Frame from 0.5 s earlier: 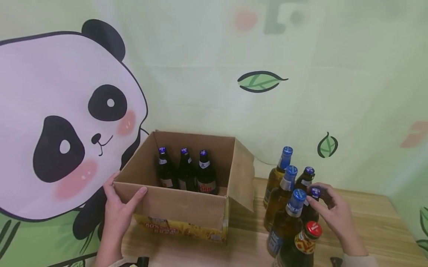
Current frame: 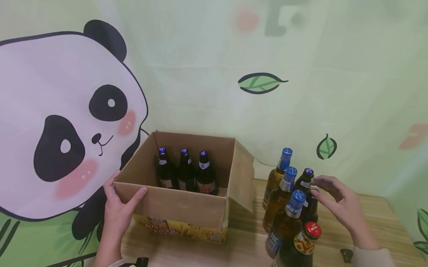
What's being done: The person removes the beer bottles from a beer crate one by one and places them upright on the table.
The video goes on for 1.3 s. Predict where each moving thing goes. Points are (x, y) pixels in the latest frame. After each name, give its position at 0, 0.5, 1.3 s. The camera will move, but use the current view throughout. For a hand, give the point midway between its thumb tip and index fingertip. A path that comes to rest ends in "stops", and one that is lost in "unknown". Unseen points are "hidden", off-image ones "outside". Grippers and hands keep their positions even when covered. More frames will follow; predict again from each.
right hand: (303, 182) (294, 155) (171, 119)

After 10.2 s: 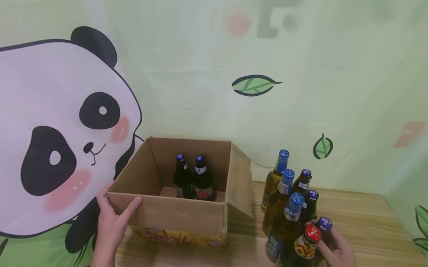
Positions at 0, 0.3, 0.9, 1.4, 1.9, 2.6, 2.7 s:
right hand: (301, 221) (299, 220) (298, 217) (303, 216) (309, 189) (230, 165) (217, 162)

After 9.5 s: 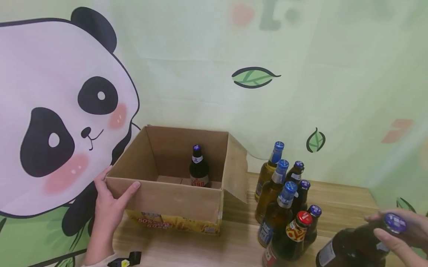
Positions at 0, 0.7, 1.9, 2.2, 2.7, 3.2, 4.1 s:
dark beer bottle with purple cap: hidden (326, 251) (317, 255) (317, 255) (317, 254) (319, 253) (321, 245)

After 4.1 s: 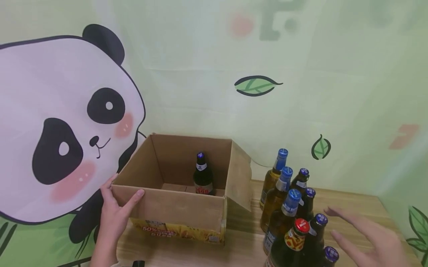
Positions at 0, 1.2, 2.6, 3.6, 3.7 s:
dark beer bottle with purple cap: (203, 177) (203, 177) (204, 179) (199, 161) (202, 155)
right hand: (313, 212) (206, 153) (201, 165) (199, 141) (201, 137)

